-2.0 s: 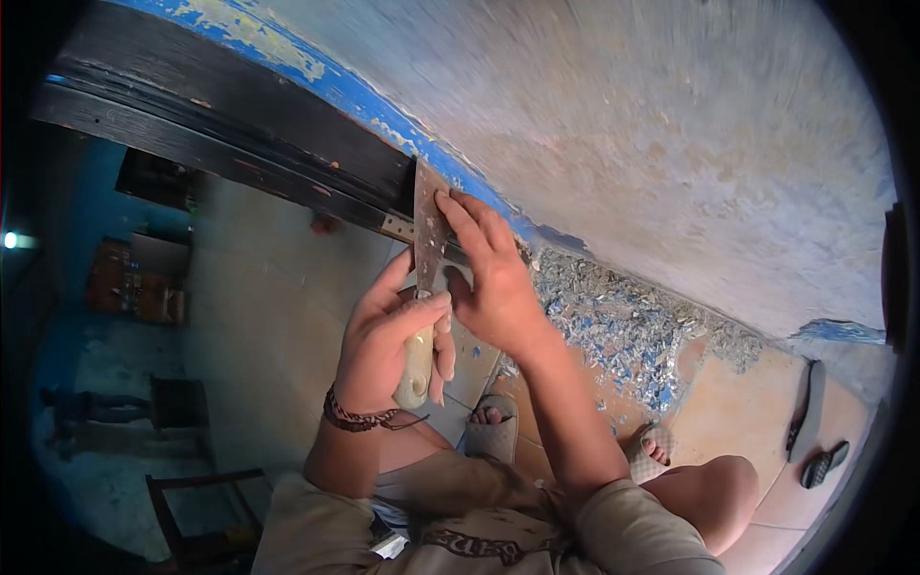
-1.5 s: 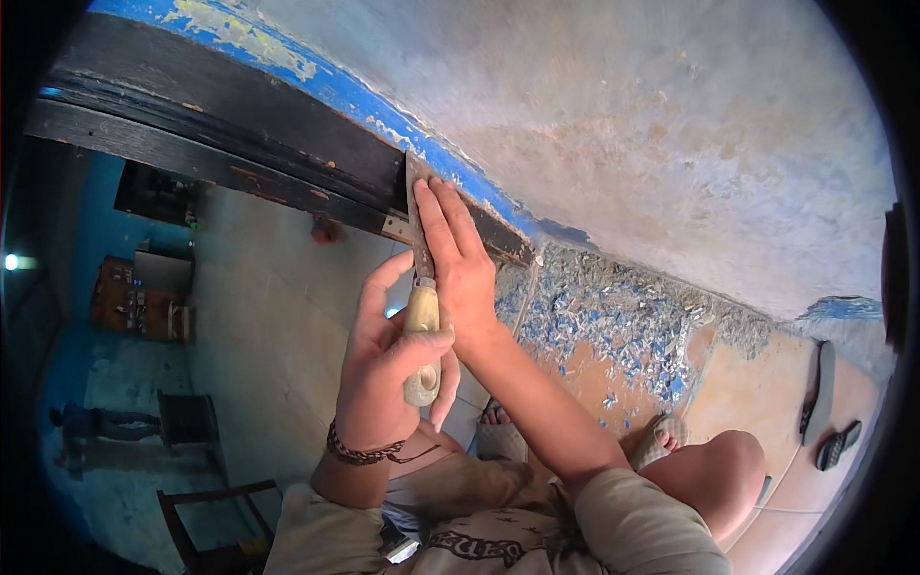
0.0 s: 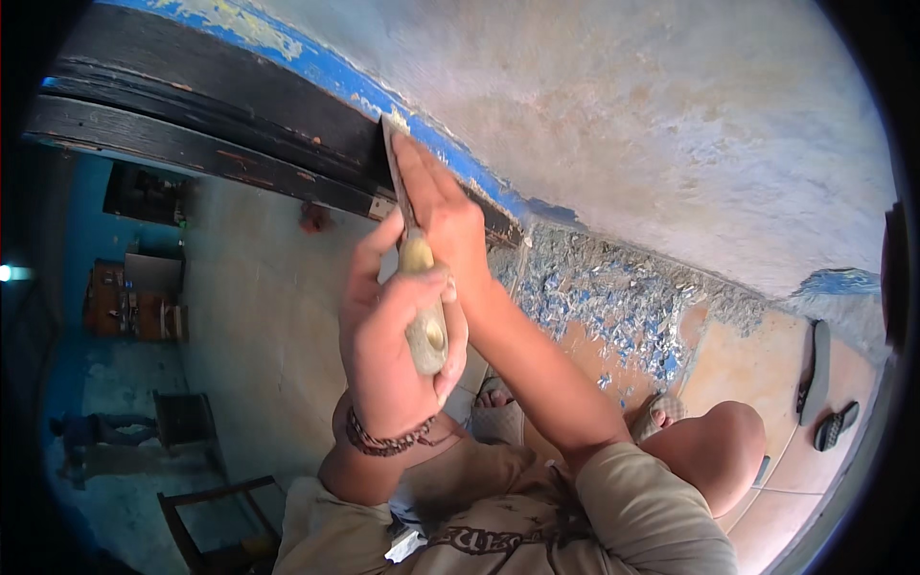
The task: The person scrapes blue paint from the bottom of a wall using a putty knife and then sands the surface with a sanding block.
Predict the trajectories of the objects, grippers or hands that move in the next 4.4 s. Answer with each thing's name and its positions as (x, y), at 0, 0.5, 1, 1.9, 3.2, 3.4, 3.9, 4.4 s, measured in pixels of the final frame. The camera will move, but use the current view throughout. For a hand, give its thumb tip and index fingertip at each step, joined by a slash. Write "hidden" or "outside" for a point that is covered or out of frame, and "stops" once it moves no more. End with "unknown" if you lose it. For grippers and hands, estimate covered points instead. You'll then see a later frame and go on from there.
putty knife with pale handle: (413, 239) (415, 233) (407, 233) (440, 235) (380, 208) (367, 205) (376, 226) (336, 219)
left hand: (424, 286)/(414, 216) (419, 270)/(418, 203) (418, 283)/(419, 204) (458, 282)/(448, 209) (410, 310)/(372, 206) (380, 302)/(365, 195) (385, 309)/(361, 204) (345, 307)/(321, 193)
right hand: (402, 198)/(406, 135) (406, 190)/(407, 127) (396, 184)/(400, 123) (424, 188)/(421, 134) (367, 172)/(364, 106) (359, 173)/(359, 100) (366, 185)/(362, 118) (330, 157)/(320, 95)

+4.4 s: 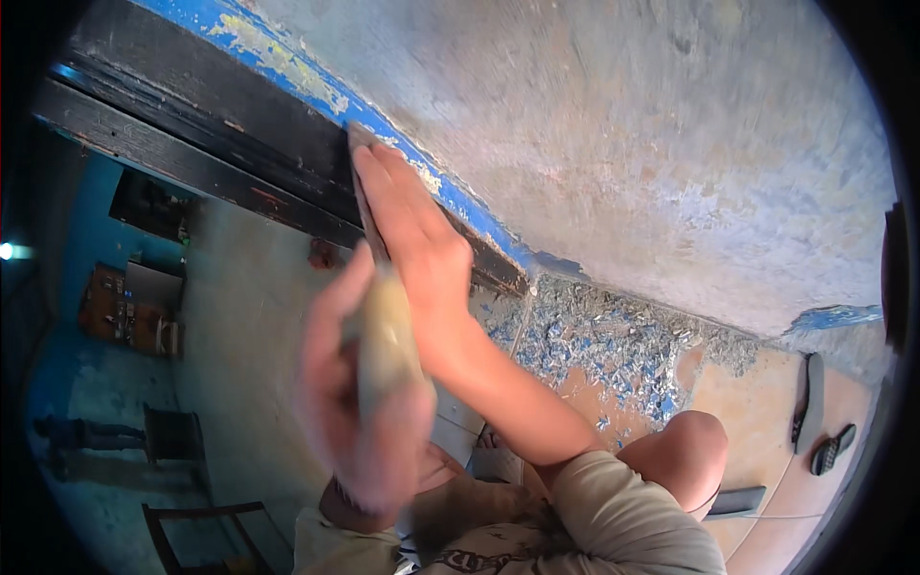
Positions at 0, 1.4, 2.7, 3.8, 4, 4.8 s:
putty knife with pale handle: (382, 269) (382, 258) (581, 323) (607, 320) (626, 315) (632, 324)
left hand: (400, 351)/(367, 243) (387, 338)/(380, 238) (492, 308)/(490, 266) (547, 276)/(541, 269) (558, 249)/(539, 243) (588, 289)/(585, 285)
right hand: (372, 208)/(370, 150) (375, 196)/(380, 137) (555, 284)/(568, 263) (587, 309)/(592, 297) (603, 308)/(607, 292) (622, 327)/(632, 309)

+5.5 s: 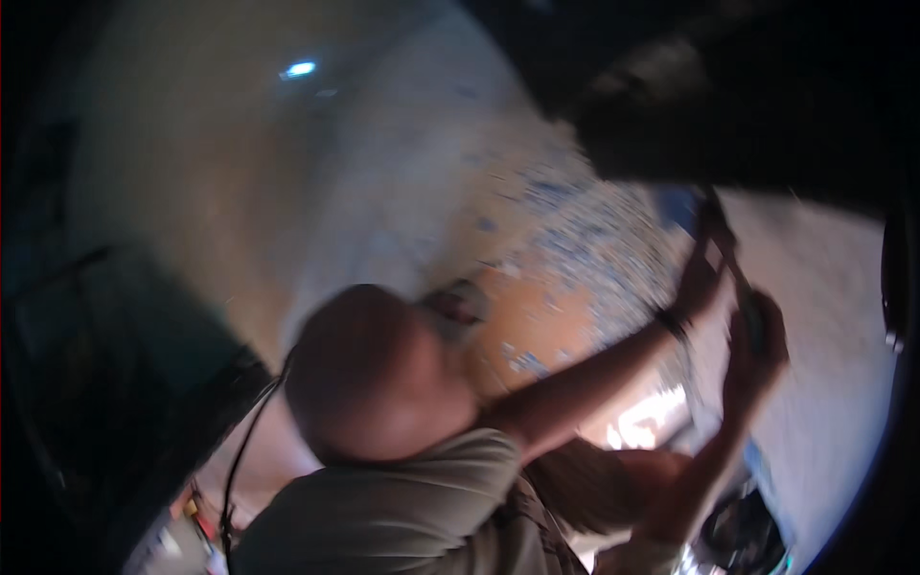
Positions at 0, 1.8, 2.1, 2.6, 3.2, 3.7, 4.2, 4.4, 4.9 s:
putty knife with pale handle: (736, 273) (694, 228) (697, 225) (704, 228) (710, 266) (697, 281) (696, 299) (686, 280) (684, 279)
left hand: (725, 244)/(713, 212) (704, 227)/(700, 240) (709, 229)/(708, 225) (715, 244)/(702, 249) (725, 272)/(716, 232) (700, 278)/(701, 252) (696, 288)/(702, 263) (689, 279)/(698, 247) (683, 273)/(692, 243)
right hand: (744, 312)/(759, 291) (703, 277)/(699, 258) (701, 272)/(694, 254) (705, 286)/(698, 266) (713, 312)/(711, 301) (687, 316)/(701, 290) (673, 324)/(697, 300) (674, 319)/(692, 297) (658, 312)/(665, 295)

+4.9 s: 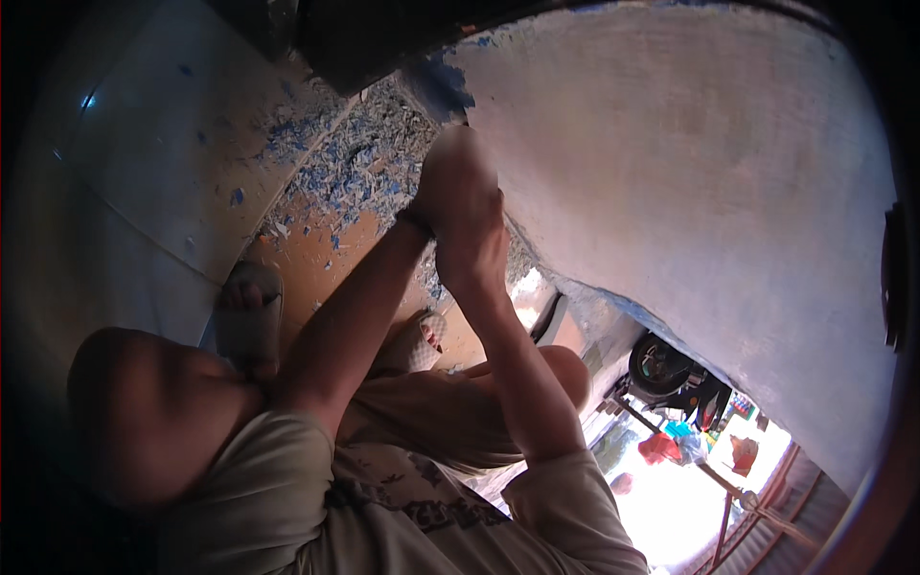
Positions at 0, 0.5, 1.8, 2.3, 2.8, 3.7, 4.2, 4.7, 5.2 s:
putty knife with pale handle: (482, 168) (480, 167) (453, 159) (462, 168) (453, 163) (453, 159) (506, 173) (488, 176) (470, 154)
left hand: (482, 161)/(486, 126) (479, 159)/(483, 143) (459, 158)/(461, 153) (464, 161)/(467, 148) (463, 160)/(466, 149) (465, 156)/(473, 143) (502, 158)/(503, 131) (487, 164)/(495, 136) (480, 147)/(486, 134)
right hand: (459, 213)/(464, 192) (463, 199)/(484, 180) (443, 190)/(456, 176) (449, 185)/(462, 176) (449, 189)/(467, 163) (448, 170)/(464, 174) (500, 200)/(504, 186) (475, 215)/(491, 188) (467, 189)/(479, 173)

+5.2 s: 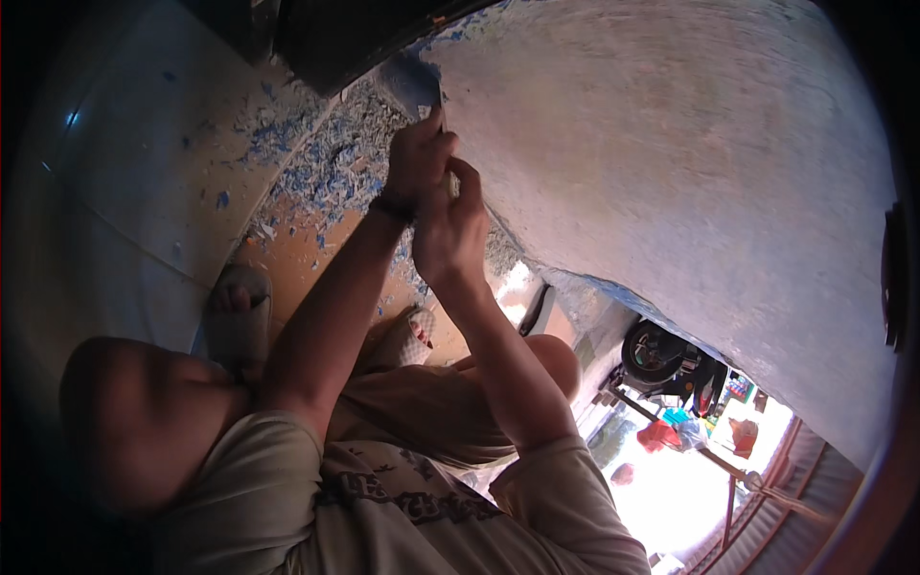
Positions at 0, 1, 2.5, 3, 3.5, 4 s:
putty knife with pale handle: (447, 147) (456, 139) (433, 128) (416, 114) (454, 141) (441, 146)
left hand: (456, 140)/(462, 127) (458, 124)/(456, 117) (444, 121)/(424, 125) (432, 109)/(421, 112) (456, 135)/(448, 140) (447, 123)/(431, 130)
right hand: (444, 179)/(456, 165) (447, 172)/(453, 155) (437, 153)/(436, 142) (431, 143)/(431, 135) (433, 195)/(435, 163) (403, 183)/(413, 148)

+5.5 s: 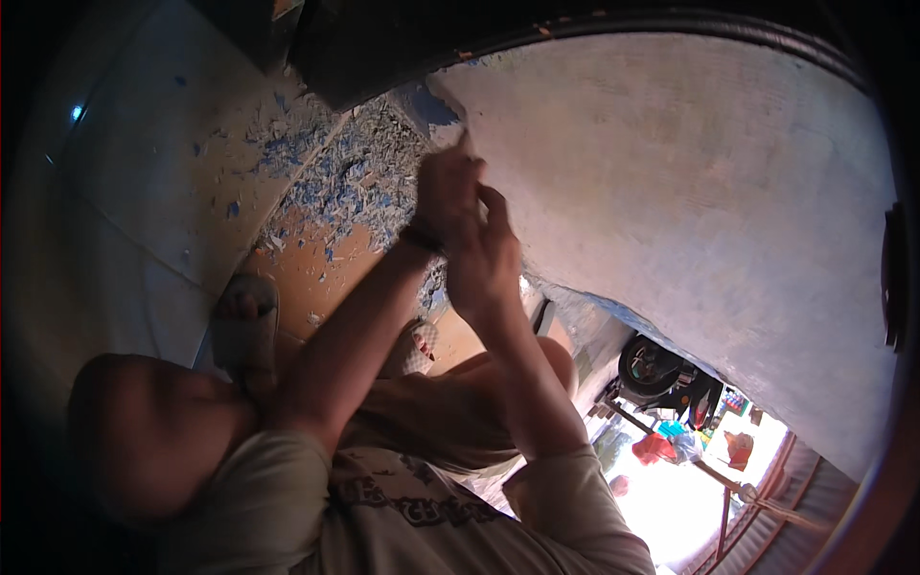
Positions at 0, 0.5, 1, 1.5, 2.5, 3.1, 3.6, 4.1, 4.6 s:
putty knife with pale handle: (473, 172) (470, 178) (464, 173) (468, 185) (455, 166) (445, 140) (463, 165) (464, 166) (438, 138)
left hand: (486, 164)/(474, 168) (474, 174)/(483, 150) (472, 167)/(477, 141) (469, 168)/(471, 147) (466, 164)/(469, 142) (461, 155)/(465, 131) (467, 158)/(463, 158) (474, 158)/(457, 166) (453, 138)/(434, 147)
right hand: (459, 213)/(470, 180) (447, 227)/(471, 192) (453, 213)/(470, 192) (451, 212)/(475, 186) (455, 193)/(465, 185) (454, 190)/(464, 179) (452, 209)/(462, 185) (451, 200)/(457, 181) (413, 190)/(430, 156)

